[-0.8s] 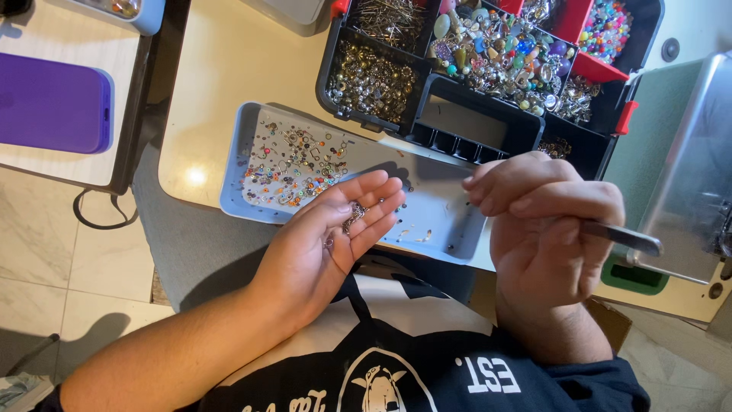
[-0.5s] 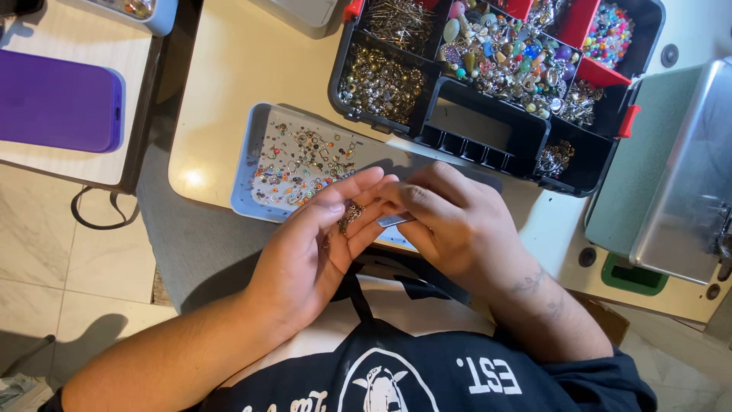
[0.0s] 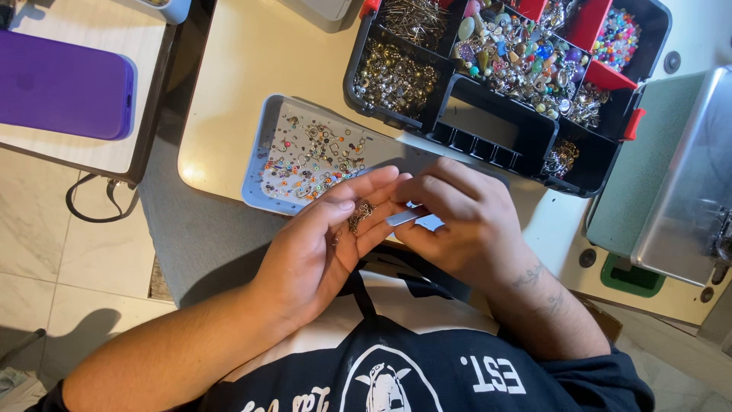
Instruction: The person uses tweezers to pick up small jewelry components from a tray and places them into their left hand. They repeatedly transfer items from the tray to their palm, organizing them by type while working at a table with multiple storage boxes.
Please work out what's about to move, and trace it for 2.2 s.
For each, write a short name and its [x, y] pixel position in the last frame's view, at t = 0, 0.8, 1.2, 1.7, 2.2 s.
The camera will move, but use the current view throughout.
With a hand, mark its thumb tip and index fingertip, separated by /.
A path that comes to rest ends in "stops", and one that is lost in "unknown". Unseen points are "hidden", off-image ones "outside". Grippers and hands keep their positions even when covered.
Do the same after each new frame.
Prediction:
metal tweezers: [412, 214] [443, 203] [431, 192] [427, 223] [410, 245]
left hand: [351, 203]/[392, 174] [378, 216]/[403, 193] [378, 221]/[400, 194] [389, 215]/[389, 203] [386, 217]/[383, 202]
right hand: [391, 203]/[399, 199] [428, 198]/[420, 199] [431, 201]/[422, 195] [412, 201]/[407, 207] [389, 216]/[400, 212]

